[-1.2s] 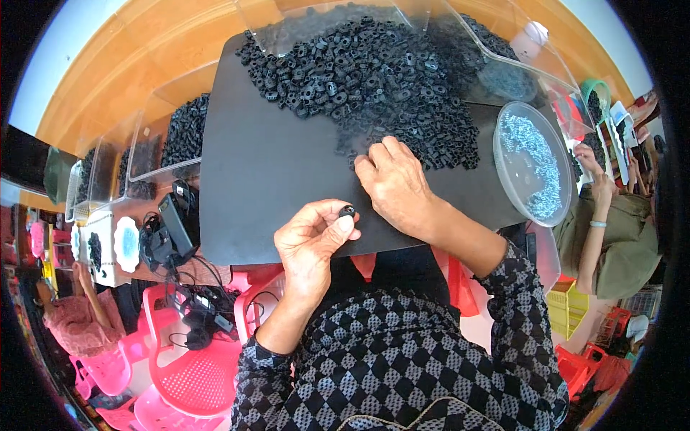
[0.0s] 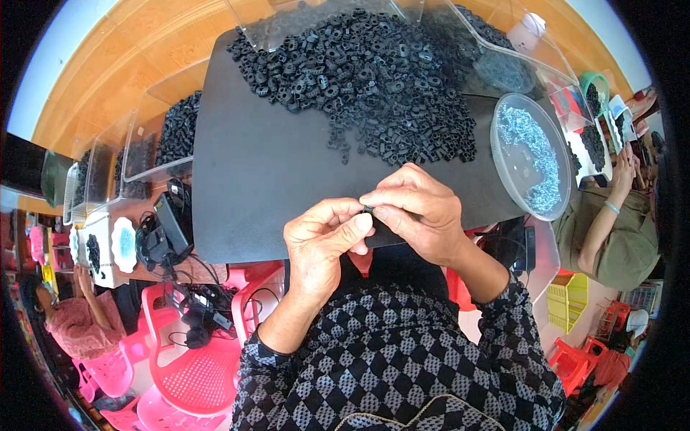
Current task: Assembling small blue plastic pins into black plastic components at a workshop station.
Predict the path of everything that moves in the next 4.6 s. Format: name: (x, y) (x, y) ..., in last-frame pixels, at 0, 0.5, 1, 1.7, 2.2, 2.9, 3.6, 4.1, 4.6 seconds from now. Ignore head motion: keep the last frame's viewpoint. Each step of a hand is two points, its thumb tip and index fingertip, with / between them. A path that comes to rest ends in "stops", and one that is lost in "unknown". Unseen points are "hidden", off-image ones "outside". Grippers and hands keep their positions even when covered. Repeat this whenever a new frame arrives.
black plastic housing: (364, 211) (370, 220) (373, 222) (374, 229) (372, 232) (372, 217) (381, 222) (382, 221) (525, 39)
small black plastic insert: (370, 208) (379, 213) (383, 220) (383, 228) (382, 229) (382, 209) (384, 213) hidden hidden
left hand: (365, 217)/(363, 205) (376, 225)/(374, 213) (377, 229)/(377, 213) (378, 236)/(376, 222) (377, 238)/(378, 226) (373, 217)/(374, 209) (377, 223)/(377, 217) (378, 221)/(378, 217) (325, 184)/(321, 170)
right hand: (380, 208)/(370, 195) (388, 214)/(386, 206) (392, 221)/(394, 217) (394, 226)/(398, 232) (388, 239)/(399, 233) (383, 232)/(391, 204) (382, 233)/(398, 215) (383, 235)/(397, 219) (516, 45)/(528, 51)

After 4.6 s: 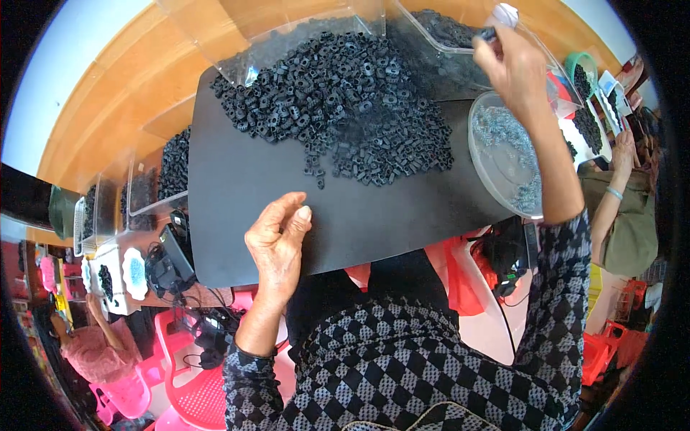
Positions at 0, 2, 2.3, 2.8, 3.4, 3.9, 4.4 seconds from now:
black plastic housing: hidden (328, 197) (337, 208) (337, 230) (362, 227) (359, 236) (350, 234)
left hand: (305, 210)/(302, 197) (326, 192)/(323, 176) (334, 207)/(334, 190) (339, 234)/(334, 222) (363, 230)/(359, 218) (359, 243)/(359, 228) (352, 239)/(348, 225)
right hand: (478, 43)/(493, 46) (347, 186)/(343, 187) (350, 211)/(350, 200) (463, 158)/(459, 149) (496, 155)/(499, 155) (382, 235)/(382, 230) (372, 236)/(380, 243)

